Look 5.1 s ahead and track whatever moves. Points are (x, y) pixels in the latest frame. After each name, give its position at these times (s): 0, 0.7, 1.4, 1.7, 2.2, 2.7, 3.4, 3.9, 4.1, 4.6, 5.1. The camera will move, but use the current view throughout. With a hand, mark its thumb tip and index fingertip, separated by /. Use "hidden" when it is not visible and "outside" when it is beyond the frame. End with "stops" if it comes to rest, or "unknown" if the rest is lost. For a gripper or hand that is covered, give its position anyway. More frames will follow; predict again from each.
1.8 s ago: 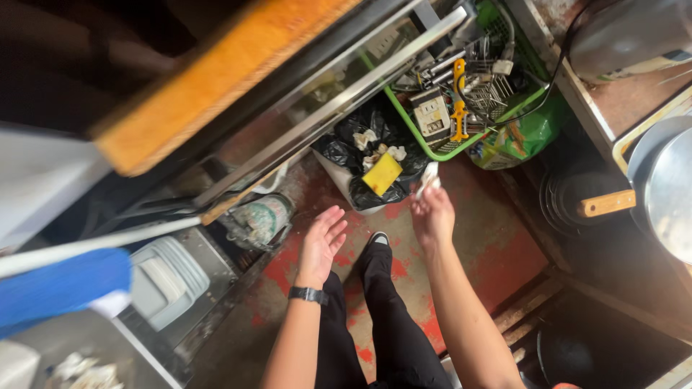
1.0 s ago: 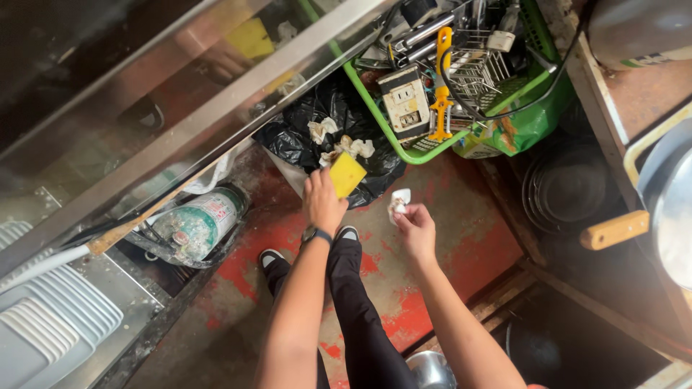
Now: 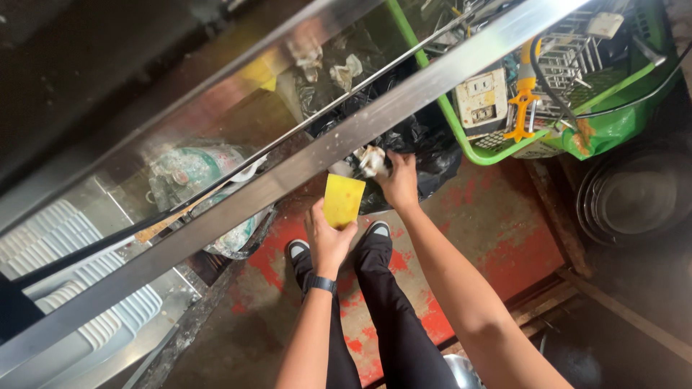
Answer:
yellow sponge with green backing: (343, 200) (342, 201) (360, 221) (300, 307) outside outside outside outside outside outside outside
crumpled dirty tissues: (371, 161) hidden hidden (344, 200) outside outside outside outside outside outside outside
left hand: (352, 221)/(325, 199) (353, 212)/(333, 197) (370, 241)/(348, 215) (326, 311)/(293, 292) outside outside outside outside outside outside outside
right hand: (377, 172)/(390, 151) (380, 170)/(386, 152) (360, 136)/(359, 122) (358, 217)/(356, 201) outside outside outside outside outside outside outside

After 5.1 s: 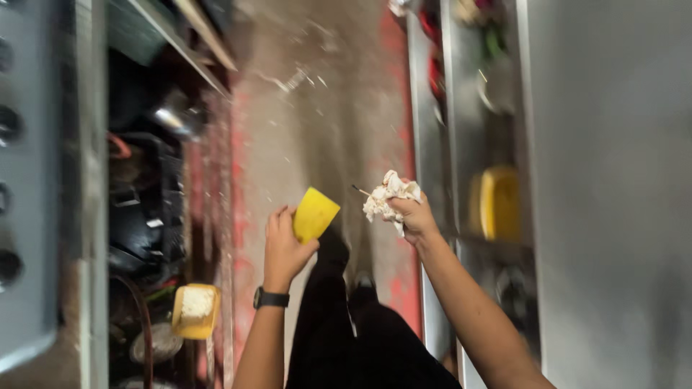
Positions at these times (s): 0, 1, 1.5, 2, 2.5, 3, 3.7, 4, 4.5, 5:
yellow sponge with green backing: (315, 215) outside outside outside outside outside outside outside outside outside
crumpled dirty tissues: (390, 199) outside hidden hidden hidden hidden hidden hidden hidden hidden
left hand: (313, 240)/(294, 209) outside outside outside outside outside outside outside outside outside
right hand: (389, 201)/(389, 182) outside outside outside outside outside outside outside outside outside

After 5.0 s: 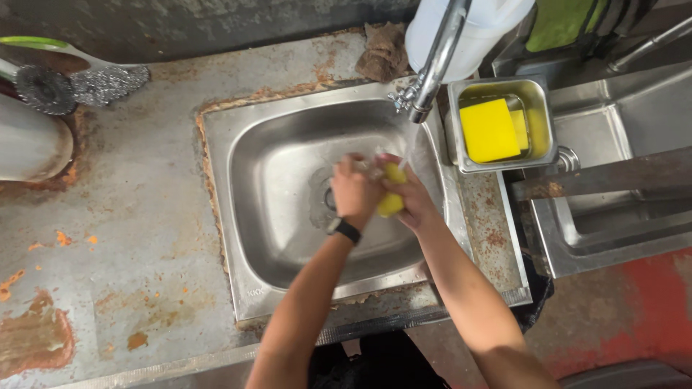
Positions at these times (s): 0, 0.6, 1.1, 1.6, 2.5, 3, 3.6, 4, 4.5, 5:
yellow sponge with green backing: (391, 189) (385, 192) (390, 179) (382, 177) (476, 141) (479, 134) (498, 134) (380, 172) (389, 175) (386, 169)
left hand: (378, 180)/(372, 160) (368, 180)/(381, 179) (371, 173)/(365, 167) (368, 172)/(382, 171) (391, 165)/(399, 161) (399, 172)/(409, 169) (398, 164)/(413, 160) (366, 155)/(382, 155) (386, 153)/(394, 154) (371, 155)/(351, 161)
right hand: (384, 182)/(384, 155) (398, 146)/(384, 164) (399, 156)/(393, 165) (381, 164)/(372, 162) (473, 135)/(468, 119) (475, 130)/(462, 103) (499, 105)/(489, 116) (383, 167)/(373, 142) (391, 154)/(390, 138) (383, 162)/(384, 145)

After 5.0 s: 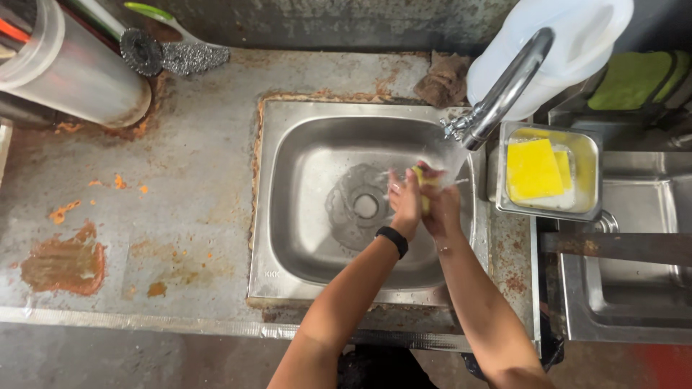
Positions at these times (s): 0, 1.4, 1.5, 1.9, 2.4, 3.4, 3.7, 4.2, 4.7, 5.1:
yellow sponge with green backing: (421, 189) (429, 194) (425, 198) (437, 199) (443, 196) (401, 216) (444, 214) (327, 225) (18, 309) outside
left hand: (410, 172)/(388, 175) (440, 196)/(441, 198) (435, 195)/(435, 208) (430, 180)/(440, 184) (444, 178)/(446, 176) (413, 205)/(411, 202) (394, 227)/(378, 200) (183, 324)/(158, 299) outside outside
right hand: (420, 182)/(424, 167) (438, 178)/(429, 175) (429, 173)/(420, 168) (447, 161)/(437, 157) (449, 122)/(455, 126) (420, 200)/(390, 194) (436, 211)/(427, 185) (324, 209)/(338, 209) (13, 308)/(13, 283) outside

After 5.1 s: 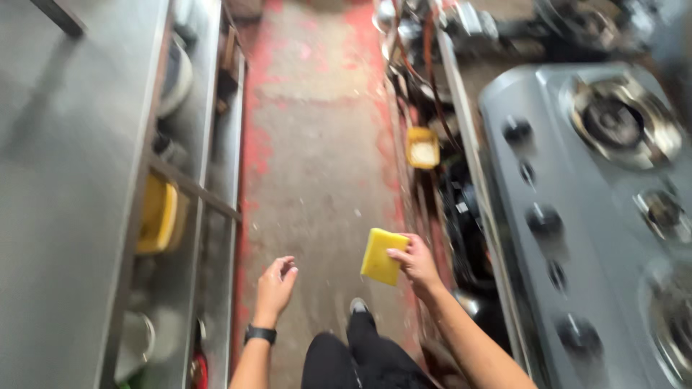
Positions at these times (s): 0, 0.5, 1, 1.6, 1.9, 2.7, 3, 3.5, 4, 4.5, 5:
yellow sponge with green backing: (384, 256) (334, 91) outside outside outside outside outside outside outside outside outside
left hand: (294, 270)/(290, 260) (276, 93)/(276, 91) outside outside outside outside outside outside outside outside outside
right hand: (390, 251)/(395, 237) (343, 79)/(338, 78) outside outside outside outside outside outside outside outside outside

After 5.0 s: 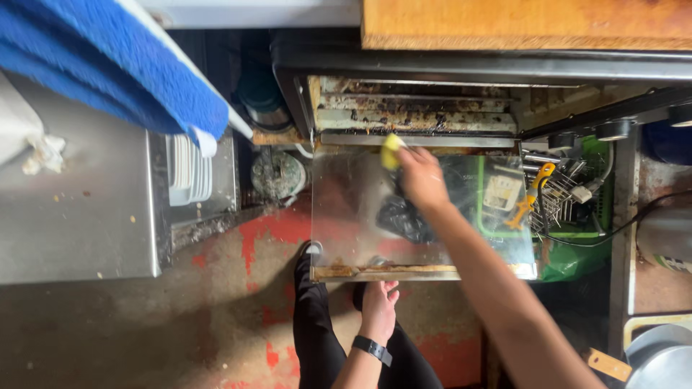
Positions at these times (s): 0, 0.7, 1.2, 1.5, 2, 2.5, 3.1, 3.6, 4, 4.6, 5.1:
yellow sponge with green backing: (393, 152) (332, 163) (467, 144) (346, 164) (382, 235) (353, 254) (324, 214) (312, 217) (360, 207) (349, 136) (356, 134)
glass oven door: (419, 213) (424, 211) (424, 217) (415, 219) (403, 214) (407, 217) (413, 213) (418, 216) (418, 215) (417, 220) (423, 220)
left hand: (379, 273)/(388, 268) (379, 275)/(387, 269) (381, 273)/(389, 268) (373, 276)/(382, 272) (370, 275)/(374, 269) (371, 277)/(376, 270) (374, 272)/(384, 268) (375, 270)/(385, 265) (378, 274)/(383, 269) stops
right hand: (403, 166)/(397, 156) (349, 170)/(333, 158) (462, 158)/(459, 145) (346, 184)/(349, 171) (391, 260)/(386, 251) (360, 273)/(356, 264) (345, 232)/(336, 222) (329, 240)/(319, 227) (362, 237)/(358, 223) (356, 151)/(349, 140) (351, 148)/(349, 142)

